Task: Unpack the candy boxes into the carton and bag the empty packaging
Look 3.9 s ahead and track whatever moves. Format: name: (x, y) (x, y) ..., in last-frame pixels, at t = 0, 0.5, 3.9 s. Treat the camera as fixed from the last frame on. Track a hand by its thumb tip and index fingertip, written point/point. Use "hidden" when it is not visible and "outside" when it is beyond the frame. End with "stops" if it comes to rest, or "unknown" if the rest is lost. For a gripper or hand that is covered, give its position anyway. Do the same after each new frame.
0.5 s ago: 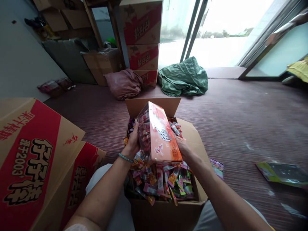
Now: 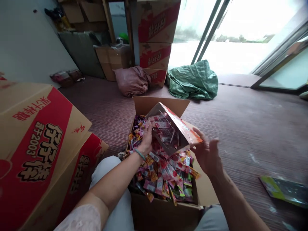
orange candy box: (173, 130) (206, 123) outside
left hand: (151, 123)/(154, 120) (160, 132)/(152, 126) (174, 143)/(171, 133)
right hand: (204, 135)/(191, 128) (215, 150)/(230, 135) (243, 213)/(251, 199)

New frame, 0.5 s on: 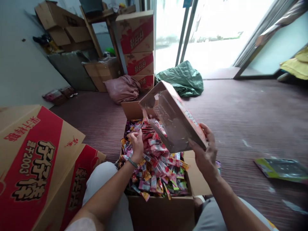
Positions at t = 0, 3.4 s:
orange candy box: (172, 117) outside
left hand: (146, 132)/(140, 128) (165, 141)/(162, 133)
right hand: (188, 139)/(199, 124) (239, 197)/(245, 183)

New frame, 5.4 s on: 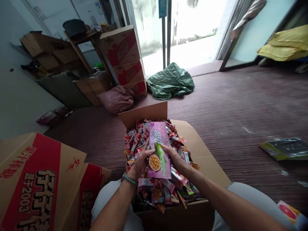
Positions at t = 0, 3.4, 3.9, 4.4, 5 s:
purple passion fruit candy box: (159, 150) (143, 129) (150, 134) (186, 179) (176, 152)
right hand: (162, 145)/(158, 144) (164, 130)/(166, 134) (176, 132)/(174, 133) (240, 177)/(229, 165) (179, 170)/(181, 168)

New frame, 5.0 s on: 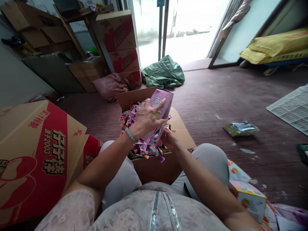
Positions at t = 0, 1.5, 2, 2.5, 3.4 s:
pile of wrapped candies: (141, 133) (143, 131) (145, 131) stops
left hand: (165, 120)/(163, 101) (160, 123)/(155, 113) (154, 140)/(152, 131) (157, 143)/(155, 135) (140, 128)/(134, 124)

